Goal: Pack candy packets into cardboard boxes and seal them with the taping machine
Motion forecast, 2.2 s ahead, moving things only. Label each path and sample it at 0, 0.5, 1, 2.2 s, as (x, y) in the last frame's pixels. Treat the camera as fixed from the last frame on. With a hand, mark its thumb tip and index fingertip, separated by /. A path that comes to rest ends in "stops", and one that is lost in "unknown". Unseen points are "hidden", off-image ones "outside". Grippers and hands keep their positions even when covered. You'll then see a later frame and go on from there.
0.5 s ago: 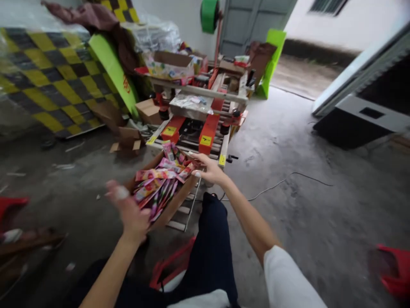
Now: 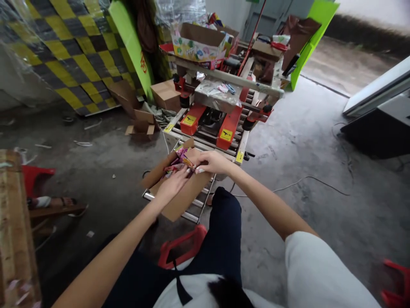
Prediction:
left hand: (185, 177)/(190, 169) (182, 181)/(167, 167) (175, 177)/(160, 159) (185, 166)/(187, 153)
right hand: (193, 171)/(193, 167) (185, 178)/(178, 175) (181, 170)/(180, 165) (168, 201)/(180, 172)

